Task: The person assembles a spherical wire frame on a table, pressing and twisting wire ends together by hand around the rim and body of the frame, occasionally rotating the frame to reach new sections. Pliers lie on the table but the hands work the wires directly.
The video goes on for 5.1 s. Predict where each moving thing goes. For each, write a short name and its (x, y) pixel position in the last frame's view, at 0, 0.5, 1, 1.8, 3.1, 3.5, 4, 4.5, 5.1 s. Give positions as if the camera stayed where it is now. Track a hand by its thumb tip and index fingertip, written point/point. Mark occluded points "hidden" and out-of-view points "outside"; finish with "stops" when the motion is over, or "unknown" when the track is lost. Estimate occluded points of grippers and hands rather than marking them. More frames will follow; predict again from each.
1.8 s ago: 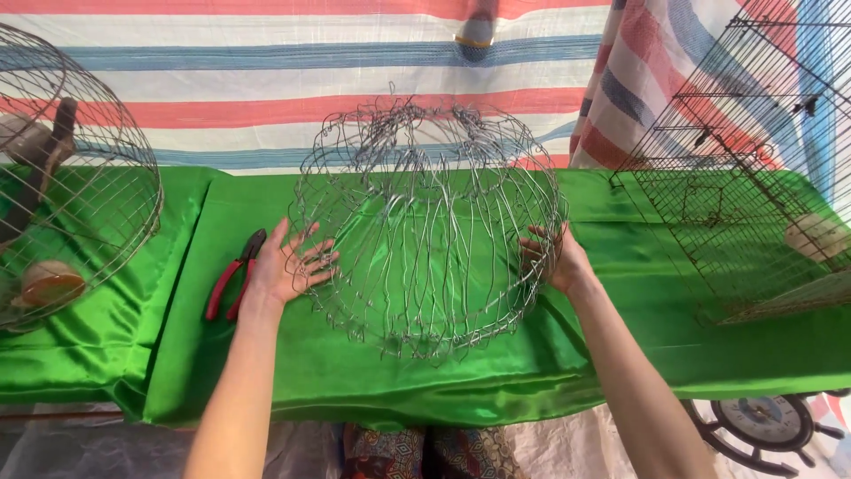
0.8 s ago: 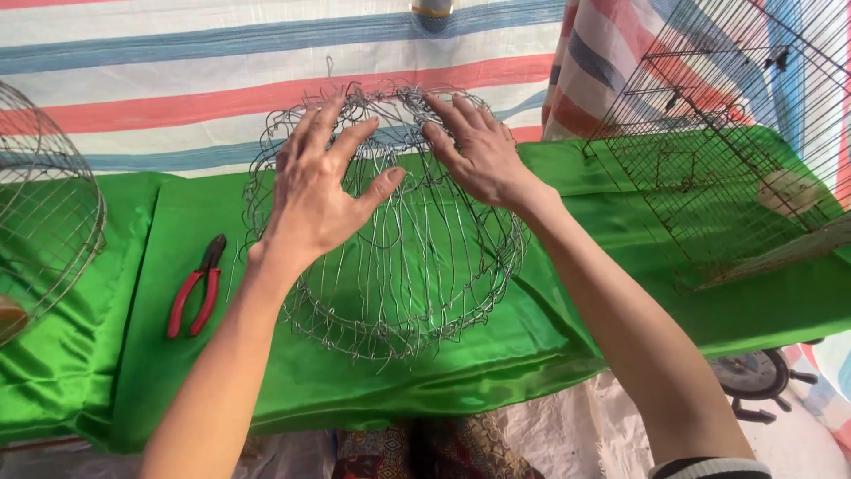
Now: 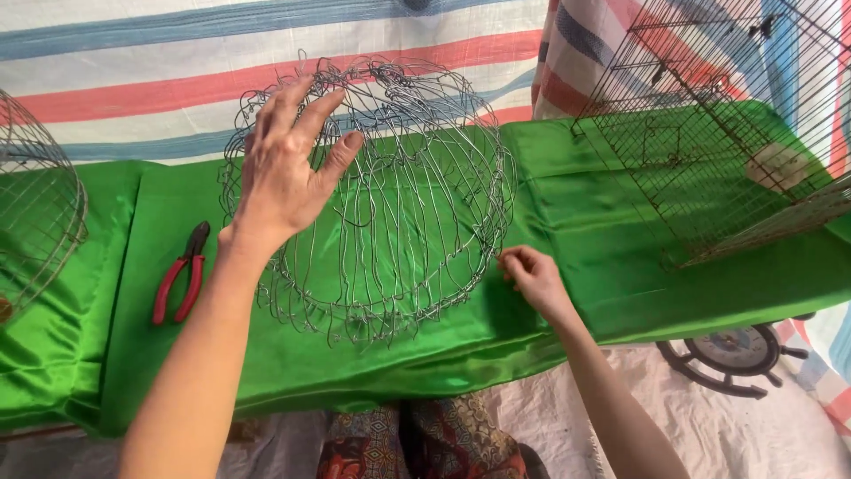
left hand: (355, 143)/(342, 96) (352, 127)/(339, 86) (338, 118)/(332, 85) (335, 127)/(332, 92) (250, 166)/(245, 117) (207, 196)/(208, 182) (215, 210)/(222, 202) (195, 242)/(215, 235) (204, 236)/(237, 232)
right hand: (508, 262)/(499, 259) (481, 302)/(480, 294) (446, 311)/(441, 296) (441, 317)/(434, 307) (478, 322)/(463, 286) (534, 163)/(533, 151) (526, 170)/(506, 173) (513, 201)/(512, 185) (526, 177)/(498, 182)

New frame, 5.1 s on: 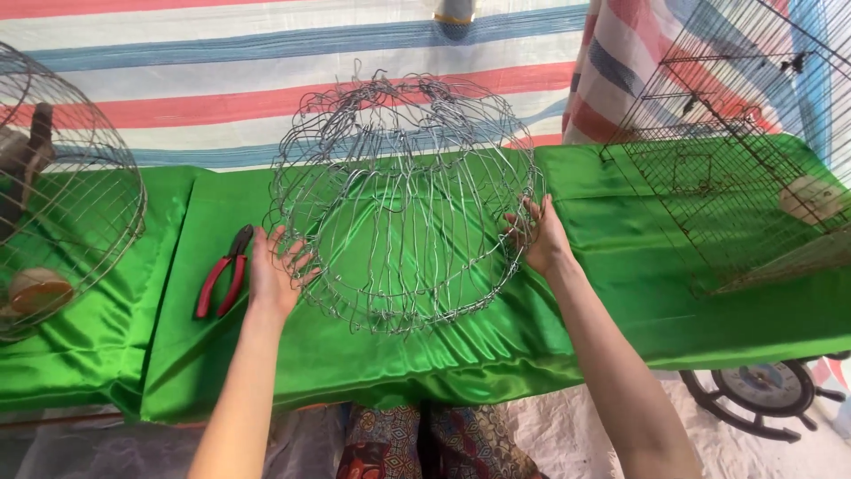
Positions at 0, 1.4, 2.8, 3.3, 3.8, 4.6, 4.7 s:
spherical silver wire frame: (406, 204) (404, 183) stops
left hand: (256, 224)/(281, 225) (240, 207)/(244, 208) (444, 308)/(449, 310) (442, 305)/(447, 314) (415, 333)/(413, 310) (414, 328)/(415, 298) (414, 325)/(414, 300)
right hand: (554, 191)/(525, 195) (566, 222)/(561, 216) (436, 316)/(434, 303) (441, 314)/(438, 301) (442, 314)/(441, 280) (431, 335)/(430, 274) (434, 332)/(433, 274)

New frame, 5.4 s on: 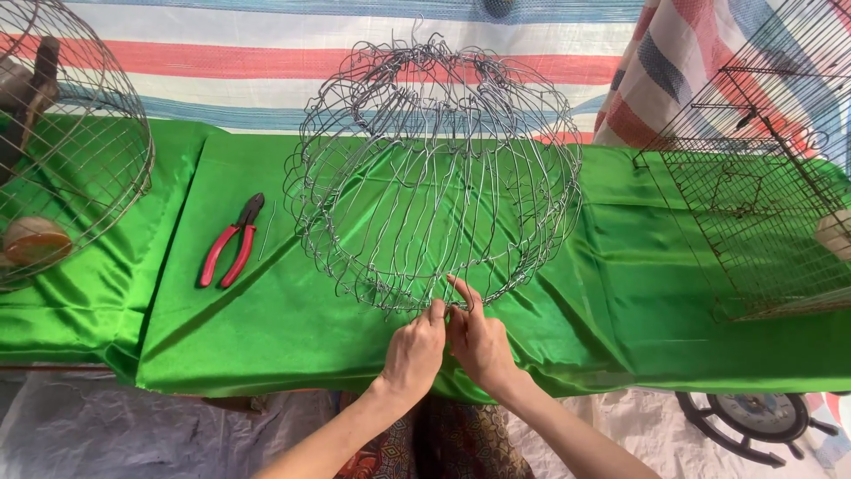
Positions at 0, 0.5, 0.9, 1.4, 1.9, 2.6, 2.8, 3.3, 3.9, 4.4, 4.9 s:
right hand: (453, 318)/(457, 278) (449, 320)/(453, 278) (450, 322)/(450, 283) (445, 318)/(447, 291) (449, 326)/(461, 276) (444, 321)/(454, 278) (449, 324)/(466, 278) (452, 337)/(476, 289) (458, 328)/(457, 304) (449, 319)/(462, 283) (446, 321)/(456, 282)

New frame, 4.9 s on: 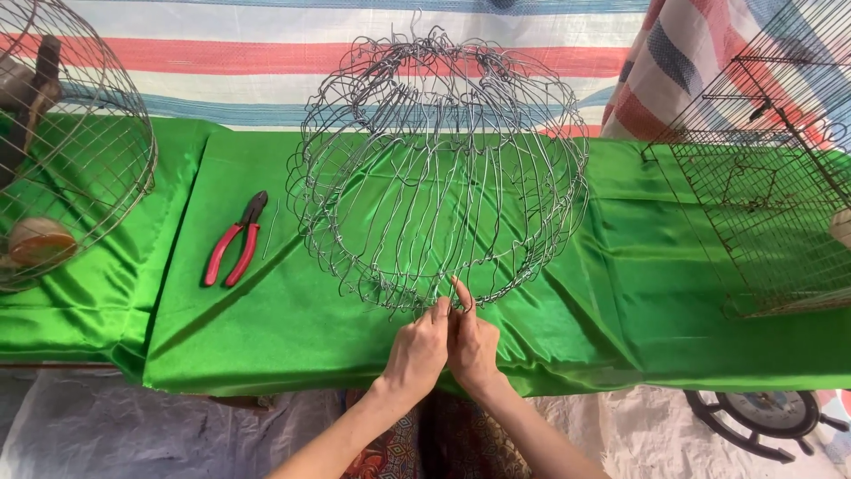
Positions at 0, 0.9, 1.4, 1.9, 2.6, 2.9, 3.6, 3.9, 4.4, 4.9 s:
left hand: (446, 323)/(445, 297) (442, 322)/(442, 295) (440, 325)/(444, 296) (442, 324)/(444, 294) (443, 317)/(443, 294) (445, 314)/(441, 293) (469, 316)/(464, 302) (470, 312)/(468, 295) (465, 306)/(463, 300) (465, 306)/(460, 302)
right hand: (451, 317)/(460, 278) (452, 309)/(474, 273) (454, 311)/(462, 285) (451, 311)/(462, 299) (455, 320)/(471, 273) (462, 341)/(477, 292) (493, 317)/(498, 293) (476, 315)/(489, 283) (477, 305)/(483, 289) (485, 304)/(482, 274)

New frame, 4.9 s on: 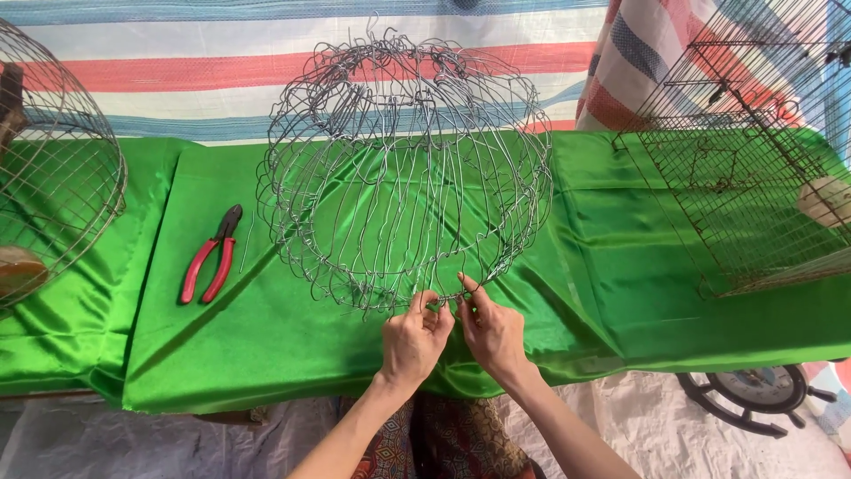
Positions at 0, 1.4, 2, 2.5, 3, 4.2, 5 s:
left hand: (445, 304)/(440, 300) (443, 306)/(439, 301) (444, 306)/(440, 302) (444, 306)/(440, 303) (444, 307)/(441, 300) (441, 338)/(419, 312) (442, 308)/(435, 303)
right hand: (467, 302)/(461, 272) (459, 304)/(482, 305) (459, 303)/(481, 313) (463, 303)/(480, 313) (466, 310)/(478, 318) (455, 326)/(445, 290) (455, 312)/(442, 290)

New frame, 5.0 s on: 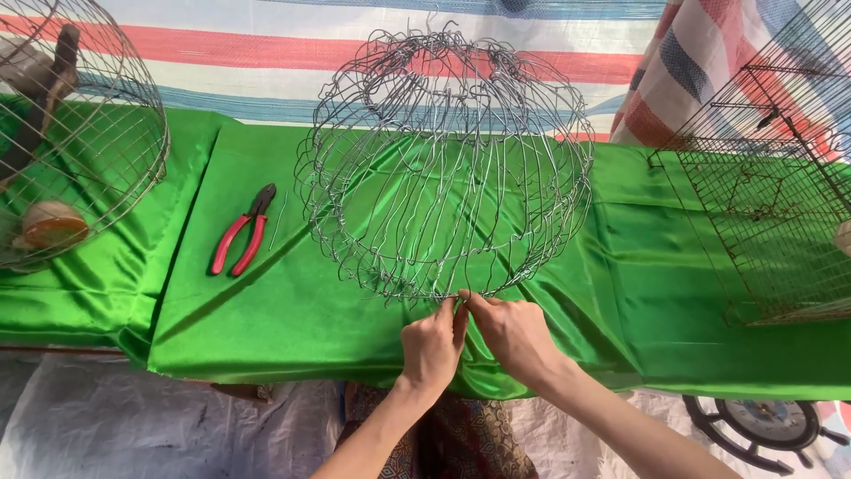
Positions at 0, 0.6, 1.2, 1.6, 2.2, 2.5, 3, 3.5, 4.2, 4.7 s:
left hand: (463, 307)/(456, 301) (467, 311)/(456, 304) (470, 318)/(460, 303) (468, 319)/(461, 297) (463, 317)/(455, 303) (416, 303)/(417, 294) (350, 299)/(339, 286) (310, 233)/(295, 211) (317, 157)/(314, 150) (322, 96)/(338, 121)
right hand: (475, 312)/(465, 288) (480, 311)/(467, 290) (474, 313)/(471, 304) (474, 315)/(468, 301) (491, 321)/(486, 288) (599, 282)/(597, 262) (594, 244)/(596, 223) (634, 143)/(616, 144) (607, 120)/(582, 128) (618, 112)/(607, 114)

